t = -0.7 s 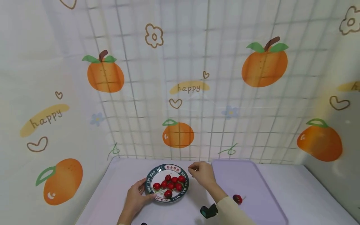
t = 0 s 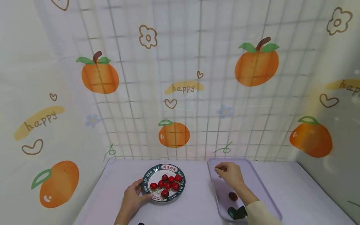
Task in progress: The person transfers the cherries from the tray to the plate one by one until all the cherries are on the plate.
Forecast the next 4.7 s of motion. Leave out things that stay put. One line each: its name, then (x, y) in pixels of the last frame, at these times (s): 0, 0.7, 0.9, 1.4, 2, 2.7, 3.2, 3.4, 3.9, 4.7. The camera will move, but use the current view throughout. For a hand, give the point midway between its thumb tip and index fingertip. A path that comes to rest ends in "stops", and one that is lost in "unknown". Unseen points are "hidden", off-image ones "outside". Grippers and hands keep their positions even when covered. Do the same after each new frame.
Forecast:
red cherry with stem: (233, 196) (233, 196) (233, 196) (233, 196) (232, 192) (233, 193) (233, 190) (234, 189) (240, 189) (236, 176)
right hand: (225, 166) (245, 177) (249, 181) (250, 189) (251, 194) (249, 196) (250, 193) (251, 190) (253, 179) (250, 166)

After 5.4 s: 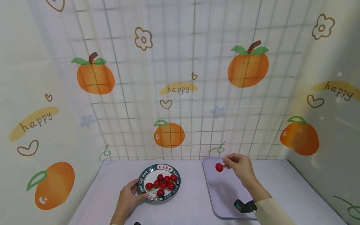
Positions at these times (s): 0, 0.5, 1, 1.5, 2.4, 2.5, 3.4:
red cherry with stem: (219, 167) (205, 164) (191, 165) (176, 167) (153, 175) (153, 176) (151, 179)
right hand: (233, 156) (219, 154) (205, 154) (190, 156) (167, 163) (167, 164) (165, 169)

